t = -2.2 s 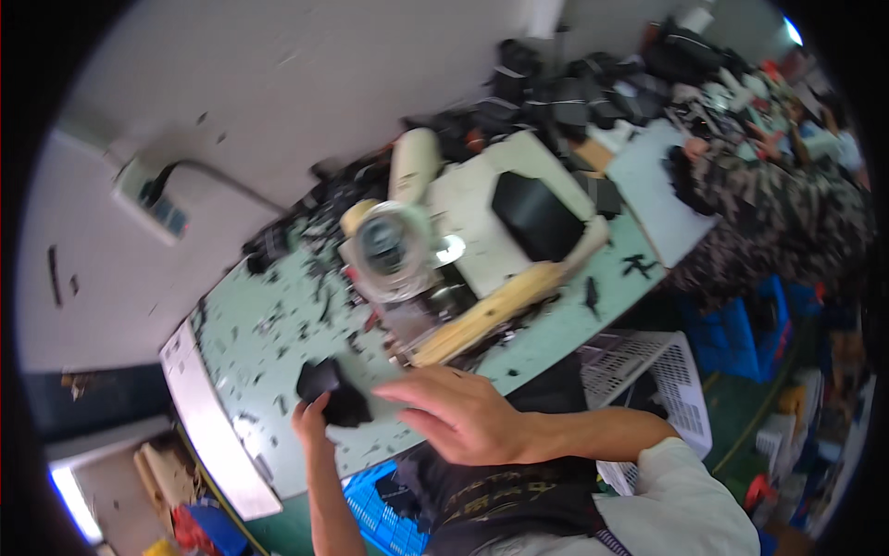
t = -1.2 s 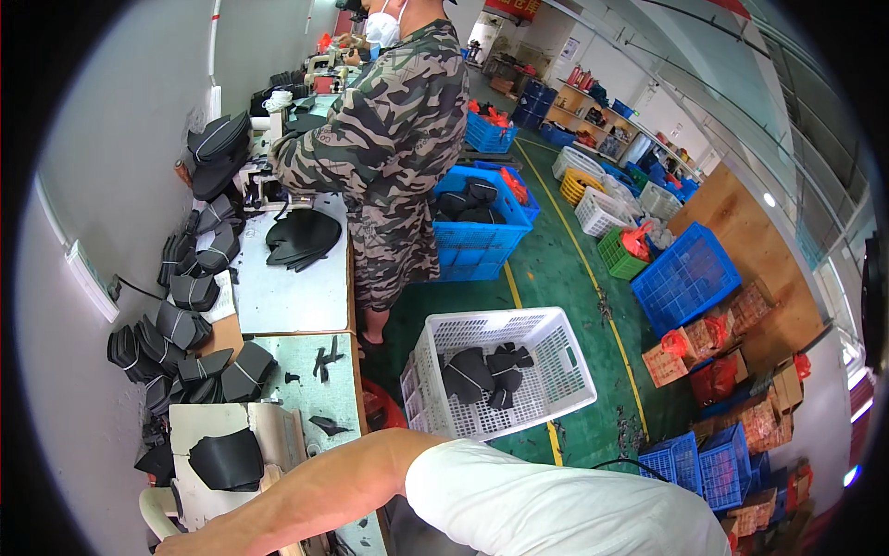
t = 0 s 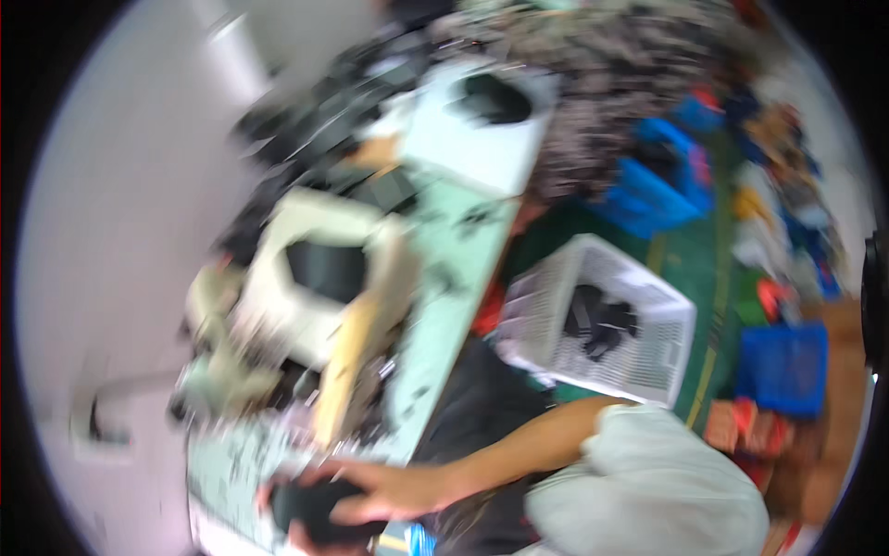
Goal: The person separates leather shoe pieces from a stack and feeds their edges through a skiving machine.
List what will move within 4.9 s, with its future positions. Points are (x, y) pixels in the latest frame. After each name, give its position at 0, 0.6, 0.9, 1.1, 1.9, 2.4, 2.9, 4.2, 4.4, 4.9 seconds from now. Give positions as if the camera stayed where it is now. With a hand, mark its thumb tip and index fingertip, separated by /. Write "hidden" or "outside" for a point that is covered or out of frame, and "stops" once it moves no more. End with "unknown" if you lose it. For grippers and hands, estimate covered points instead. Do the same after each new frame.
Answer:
stack of black leather pieces: (322, 509) (347, 453) (343, 430) (344, 432) (343, 422) (343, 419) (345, 419) (351, 413) (359, 401) (353, 421)
left hand: (295, 505)/(270, 474) (314, 430)/(313, 433) (310, 423)/(310, 420) (310, 430)/(308, 426) (307, 427)/(305, 417) (308, 422)/(302, 417) (305, 427)/(305, 419) (308, 417)/(304, 414) (327, 434)/(312, 420) (429, 540)/(403, 508)
right hand: (337, 513)/(310, 488) (356, 438)/(347, 439) (362, 417)/(350, 413) (365, 422)/(352, 414) (366, 415)/(353, 396) (367, 414)/(355, 392) (371, 415)/(357, 392) (381, 420)/(364, 386) (385, 424)/(364, 390) (440, 522)/(399, 501)

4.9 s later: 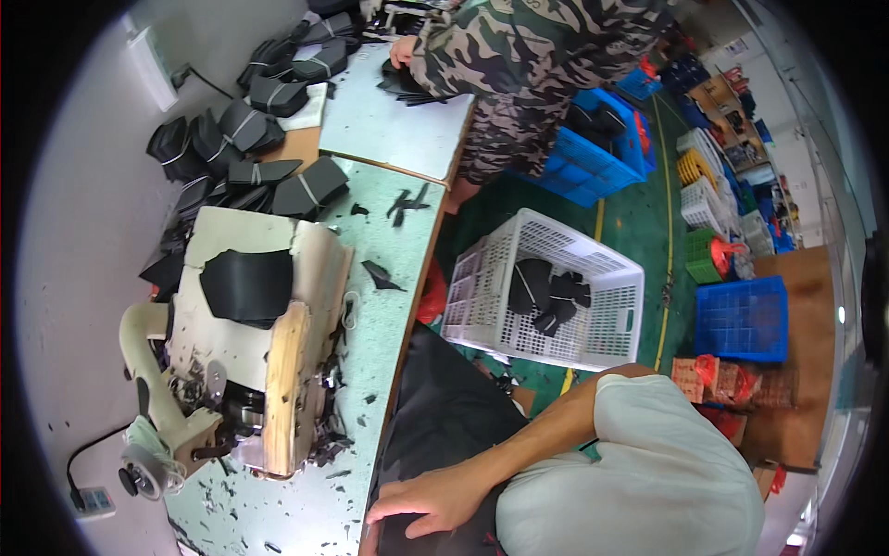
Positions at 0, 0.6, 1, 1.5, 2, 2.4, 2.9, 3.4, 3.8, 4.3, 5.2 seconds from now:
stack of black leather pieces: (305, 445) (304, 469) (299, 443) (300, 443) (299, 431) (296, 426) (294, 422) (291, 416) (292, 400) (299, 380) hidden
left hand: (409, 554)/(376, 525) (273, 463)/(276, 459) (267, 451)/(273, 447) (269, 450)/(272, 451) (268, 441)/(268, 440) (269, 446)/(269, 442) (270, 452)/(269, 445) (267, 440)/(265, 440) (269, 441)/(263, 435) (281, 435)/(286, 435) (341, 506)/(322, 477)
right hand: (415, 535)/(369, 520) (308, 451)/(308, 440) (315, 421)/(312, 402) (322, 422)/(315, 391) (323, 411)/(314, 380) (322, 408)/(313, 378) (320, 407)/(312, 378) (318, 398)/(310, 368) (319, 390)/(312, 355) (334, 388)/(325, 353) (350, 497)/(323, 478)

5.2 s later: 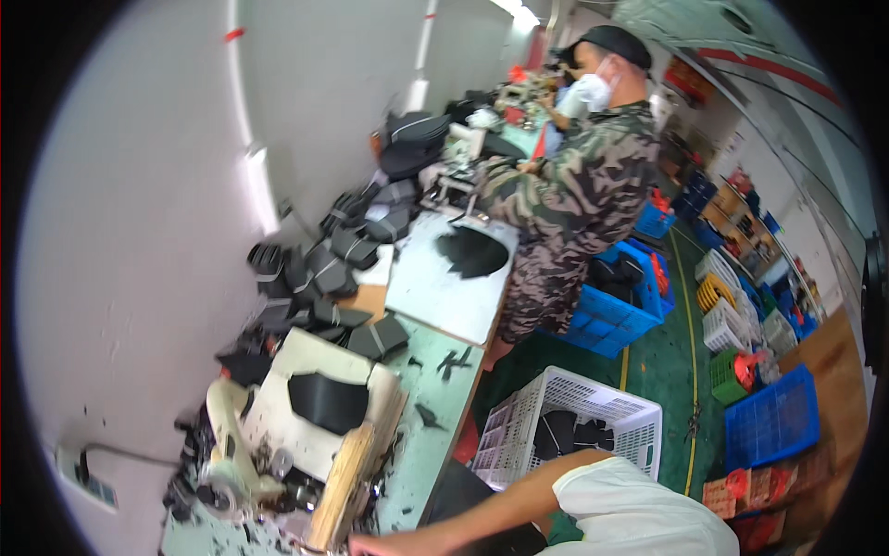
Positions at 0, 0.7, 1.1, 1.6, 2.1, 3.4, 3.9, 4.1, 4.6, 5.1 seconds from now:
stack of black leather pieces: hidden (322, 531) (324, 533) (323, 535) (321, 537) (323, 537) (323, 536) (330, 522) (334, 518) (341, 505)
left hand: outside (302, 512)/(302, 517) (307, 532)/(304, 536) (307, 533)/(302, 525) (304, 531)/(302, 525) (309, 533)/(306, 525) (306, 533)/(303, 526) (306, 522)/(299, 513) (306, 518)/(296, 502) (307, 525)/(302, 526)
right hand: outside (342, 478)/(325, 467) (349, 465)/(337, 459) (350, 466)/(336, 465) (349, 466)/(334, 468) (352, 469)/(335, 474) (356, 469)/(339, 472) (353, 472)/(334, 480) (355, 469)/(335, 480) (361, 469)/(343, 474)

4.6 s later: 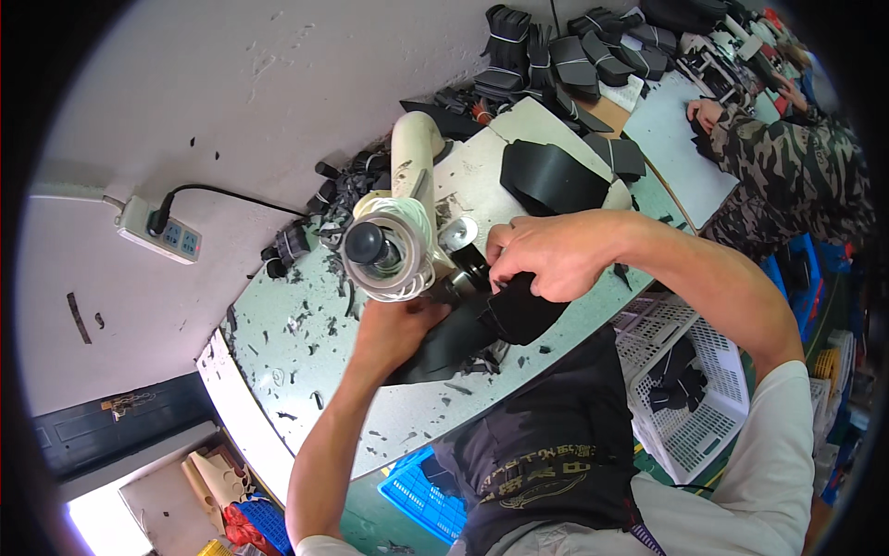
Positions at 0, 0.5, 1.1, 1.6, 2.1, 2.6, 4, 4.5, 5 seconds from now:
stack of black leather pieces: (475, 328) (491, 316) (518, 367) (526, 315) (479, 409) hidden (448, 362) (608, 384) (689, 389)
stack of curved black leather pieces: (553, 178) (553, 178) (553, 178) (541, 189) (513, 369) hidden hidden hidden hidden
white rubber band: hidden hidden hidden (599, 274) (599, 274) hidden (589, 394) (560, 386) hidden
left hand: (438, 315)/(433, 292) (436, 323)/(425, 322) (500, 332)/(522, 320) (511, 296)/(513, 277) (495, 409)/(484, 370) (446, 507)/(485, 447) (443, 403)/(454, 362) (575, 402)/(559, 354) (657, 424)/(676, 383)
right hand: (542, 283)/(505, 285) (544, 286)/(514, 282) (571, 357)/(520, 362) (536, 192)/(543, 156) (542, 388)/(538, 356) (556, 295)/(560, 285) (603, 396)/(602, 403) (599, 441)/(578, 373) (688, 389)/(723, 373)

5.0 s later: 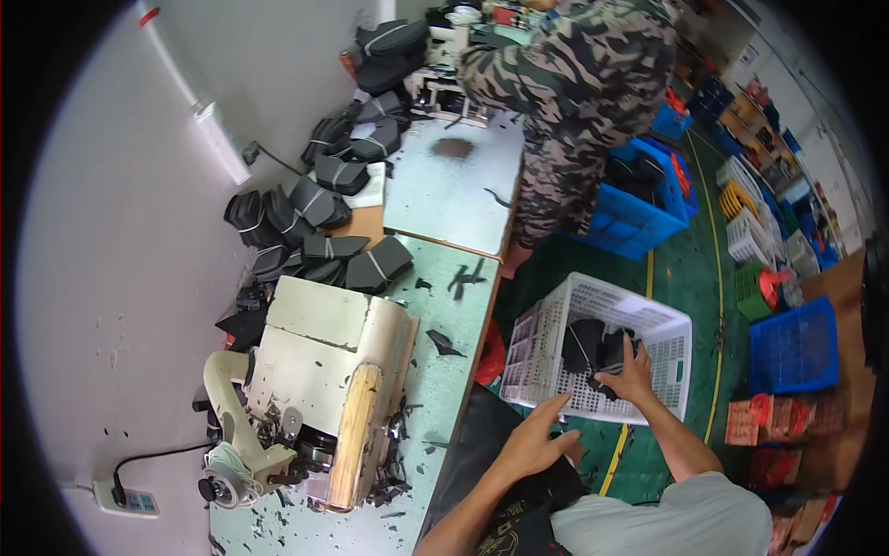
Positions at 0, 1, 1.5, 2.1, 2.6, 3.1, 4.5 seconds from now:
stack of black leather pieces: (606, 364) (625, 348) (625, 348) (625, 348) hidden hidden hidden
bundle of dark leather pieces: (378, 264) (470, 372) hidden hidden outside (354, 548) outside
white rubber band: (376, 265) (480, 374) hidden hidden hidden hidden hidden
left hand: (572, 434)/(564, 391) (409, 468)/(417, 434) (371, 534)/(369, 522) outside/(381, 539) outside/(408, 552) (377, 547)/outside outside
right hand: (598, 370)/(620, 330) (499, 381)/(462, 348) (410, 515)/(414, 504) (407, 548)/(405, 540) (459, 480)/(455, 476) (412, 513)/(409, 503) outside/(371, 551)

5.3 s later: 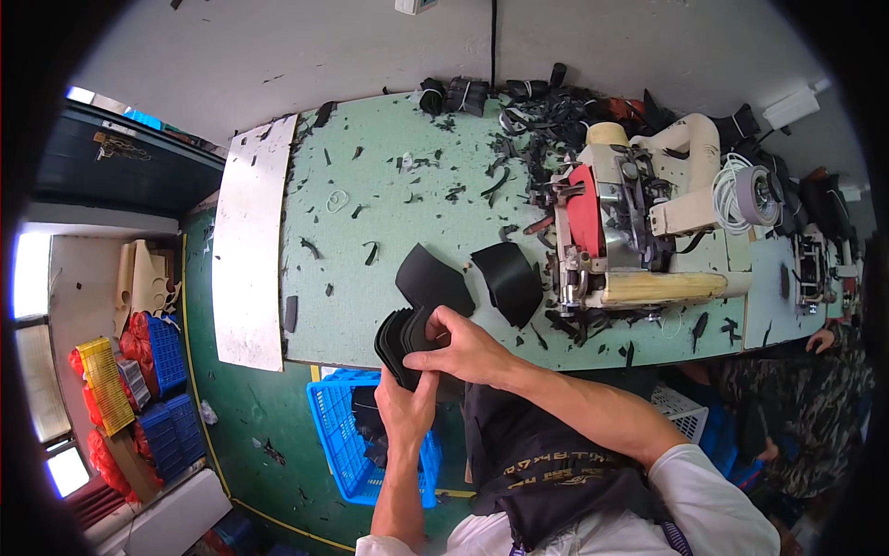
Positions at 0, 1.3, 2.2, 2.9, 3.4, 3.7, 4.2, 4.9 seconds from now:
bundle of dark leather pieces: (407, 345) (418, 343) (414, 338) (490, 266) (500, 261) (501, 363) (570, 390) (608, 330)
small pile of black leather pieces: (432, 281) (432, 281) (432, 281) (439, 271) (455, 267) stops
left hand: (428, 363)/(409, 347) (435, 364)/(427, 349) (431, 372)/(425, 358) (429, 285)/(386, 268) (419, 294)/(372, 280) (418, 355)/(435, 281) (579, 363)/(567, 305) (606, 306)/(605, 266)
right hand: (412, 359)/(429, 333) (424, 350)/(439, 329) (414, 360)/(424, 341) (496, 273)/(519, 260) (498, 283)/(509, 237) (519, 377)/(485, 337) (582, 360)/(535, 362) (623, 346)/(603, 320)

